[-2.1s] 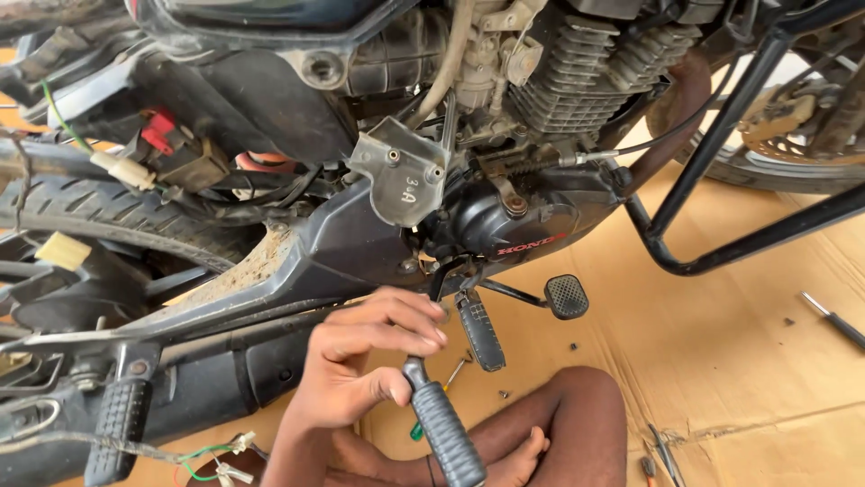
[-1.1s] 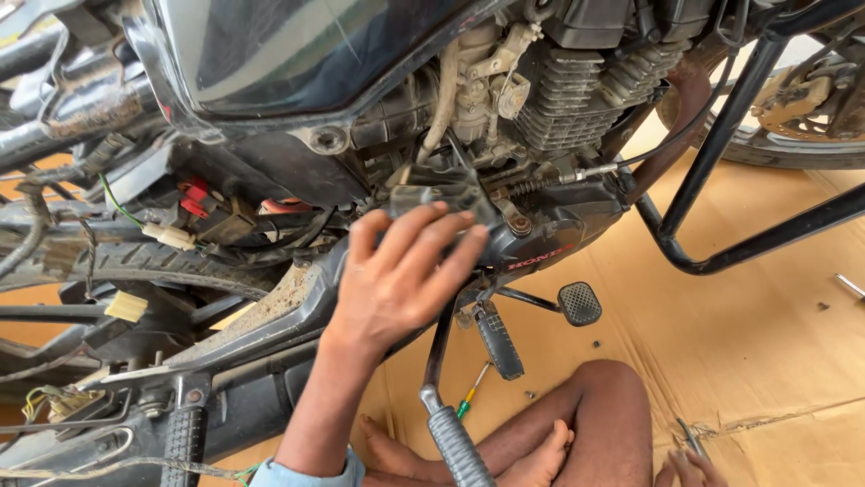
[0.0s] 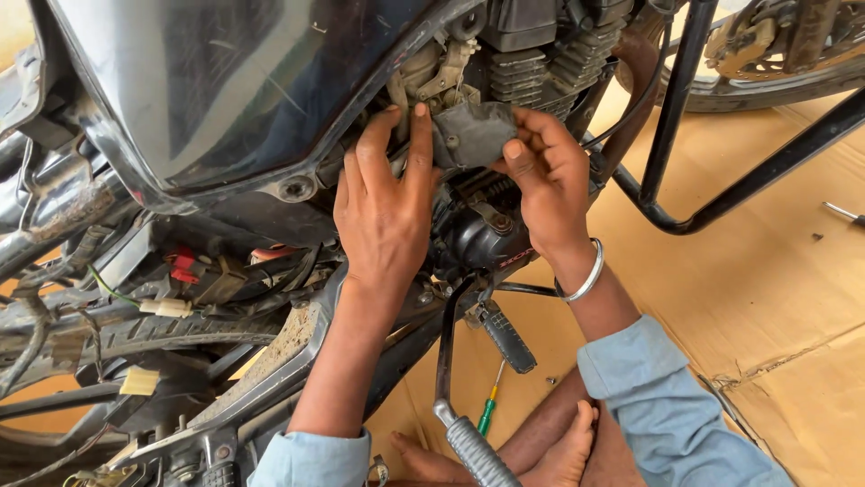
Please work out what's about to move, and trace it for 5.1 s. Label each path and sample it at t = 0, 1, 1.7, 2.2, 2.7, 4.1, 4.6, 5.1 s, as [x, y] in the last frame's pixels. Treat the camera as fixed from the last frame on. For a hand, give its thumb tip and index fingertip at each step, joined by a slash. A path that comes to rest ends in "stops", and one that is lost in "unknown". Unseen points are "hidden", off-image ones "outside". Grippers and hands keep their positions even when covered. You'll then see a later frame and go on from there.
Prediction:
gray metal cover plate: [473, 135] [493, 131] [493, 108] [493, 103] [494, 96] [491, 94] [490, 97] [480, 95]
left hand: [429, 167]/[420, 109] [427, 137]/[418, 125] [432, 132]/[417, 105] [417, 135]/[425, 107] [400, 153]/[426, 108] [446, 143]/[459, 96] [448, 135]/[456, 98] [444, 135]/[450, 87]
right hand: [510, 140]/[506, 111] [532, 142]/[524, 120] [535, 117]/[523, 98] [510, 115]/[528, 77] [463, 134]/[525, 68] [465, 135]/[518, 61] [462, 136]/[509, 62] [458, 136]/[500, 62]

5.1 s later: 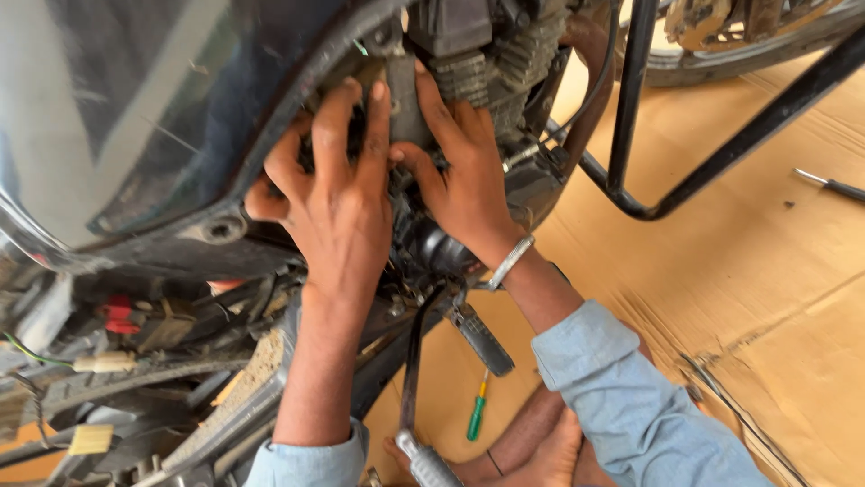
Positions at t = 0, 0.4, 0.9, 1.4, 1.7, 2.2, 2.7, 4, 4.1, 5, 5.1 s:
gray metal cover plate: [403, 106] [405, 114] [387, 144] hidden hidden hidden hidden [415, 109] [414, 110] [393, 108] [395, 104]
small dark screw: hidden hidden hidden hidden hidden hidden hidden [556, 276] [553, 248] [405, 103] [406, 103]
left hand: [375, 151]/[372, 100] [365, 156]/[372, 105] [387, 299]/[389, 288] [447, 476]/[444, 465] outside outside outside [408, 168]/[404, 106] [410, 168]/[405, 113] [377, 173]/[378, 115] [376, 180]/[382, 108]
right hand: [393, 149]/[425, 66] [399, 150]/[421, 78] [401, 158]/[392, 114] [483, 233]/[484, 214] [662, 364]/[665, 357] [575, 395]/[564, 383] [504, 326]/[500, 314] [565, 279]/[575, 266] [561, 249]/[573, 233] [418, 110]/[426, 92] [414, 109]/[423, 93]

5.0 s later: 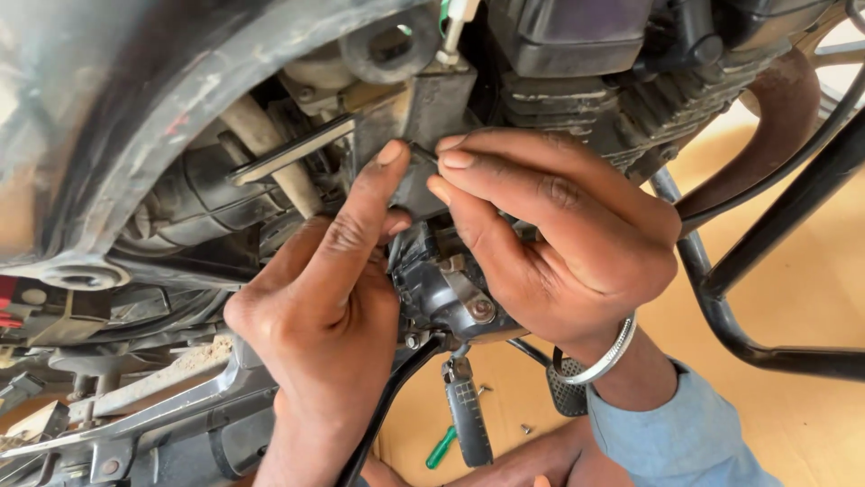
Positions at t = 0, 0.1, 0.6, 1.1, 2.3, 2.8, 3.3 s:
gray metal cover plate: [416, 135] [415, 139] [401, 119] [360, 152] hidden hidden hidden
green-handled screwdriver: [449, 436] [449, 436] [449, 436] [449, 436] [431, 417] hidden hidden
small dark screw: [424, 153] [425, 156] [394, 159] hidden hidden hidden hidden
left hand: [360, 225]/[380, 147] [349, 243]/[378, 149] [349, 231]/[368, 146] [322, 232]/[320, 154] [428, 440]/[428, 432] [452, 396]/[449, 365] [457, 392]/[456, 375]
right hand: [450, 167]/[468, 153] [440, 166]/[458, 156] [423, 147]/[410, 150] [380, 173]/[391, 159] unknown

